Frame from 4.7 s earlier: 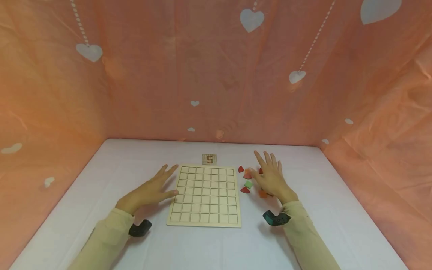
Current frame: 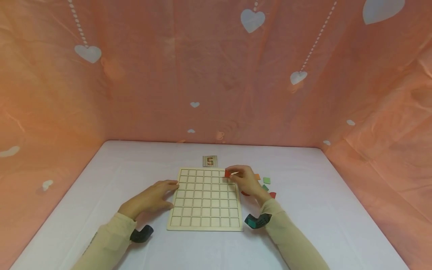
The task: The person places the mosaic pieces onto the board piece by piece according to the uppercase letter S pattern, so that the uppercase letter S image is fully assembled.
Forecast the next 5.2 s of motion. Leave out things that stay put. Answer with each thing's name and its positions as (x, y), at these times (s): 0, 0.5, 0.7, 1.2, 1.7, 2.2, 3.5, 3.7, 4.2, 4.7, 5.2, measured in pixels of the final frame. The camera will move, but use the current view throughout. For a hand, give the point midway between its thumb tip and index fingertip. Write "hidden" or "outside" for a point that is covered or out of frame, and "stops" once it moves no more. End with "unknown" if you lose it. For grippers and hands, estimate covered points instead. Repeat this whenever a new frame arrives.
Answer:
red quarter-circle mosaic piece: (227, 173) (217, 176) (215, 178) stops
right hand: (225, 174) (215, 176) (213, 177) (212, 180) (212, 179) (209, 181) (224, 172) (230, 169) (245, 167) (251, 174) (256, 177)

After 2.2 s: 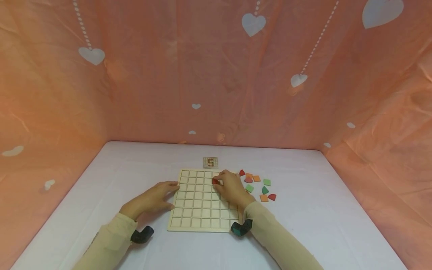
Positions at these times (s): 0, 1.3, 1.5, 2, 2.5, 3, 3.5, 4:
right hand: (210, 182) (224, 173) (230, 170) (245, 168) (251, 176) (256, 178) stops

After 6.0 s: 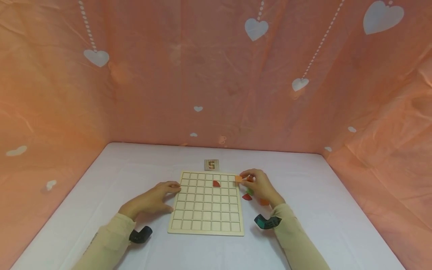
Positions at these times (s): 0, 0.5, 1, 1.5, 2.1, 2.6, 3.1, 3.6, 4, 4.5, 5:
orange square mosaic piece: (238, 179) (233, 180) (224, 181) (214, 182) (211, 181) stops
right hand: (238, 180) (233, 182) (222, 182) (212, 182) (210, 182) (208, 182) (207, 183) (206, 183) (206, 183) (205, 182) (212, 179)

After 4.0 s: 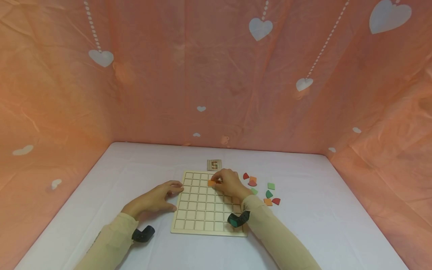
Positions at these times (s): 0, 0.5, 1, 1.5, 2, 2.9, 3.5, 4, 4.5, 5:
red quarter-circle mosaic piece: (246, 176) (246, 176) (246, 176) hidden hidden (246, 176) (247, 176) (245, 175) (242, 175) (234, 174)
right hand: (208, 184) (208, 183) (214, 179) (225, 174) (237, 170) (243, 175) (244, 176) (243, 176) (240, 174) (233, 174)

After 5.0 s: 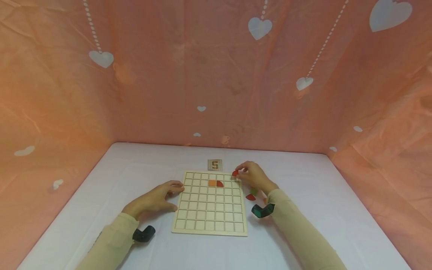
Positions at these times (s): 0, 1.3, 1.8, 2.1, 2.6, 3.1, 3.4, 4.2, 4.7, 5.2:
red quarter-circle mosaic piece: (235, 173) (214, 179) (207, 180) (205, 181) stops
right hand: (233, 173) (212, 179) (204, 181) (201, 181) (201, 182) (201, 182) (202, 182) (202, 182) (205, 181) (210, 183)

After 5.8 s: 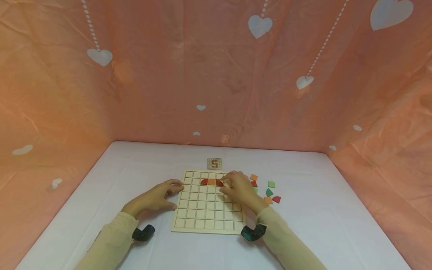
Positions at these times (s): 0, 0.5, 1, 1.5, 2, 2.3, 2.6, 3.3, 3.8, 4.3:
light green square mosaic piece: (271, 184) (271, 184) (271, 184) (271, 184) (271, 184) (271, 184) (272, 184) (272, 184) (270, 178) (264, 175)
right hand: (217, 185) (225, 185) (239, 176) (252, 170) (261, 173) (269, 180) (270, 185) (271, 185) (269, 180) (263, 177)

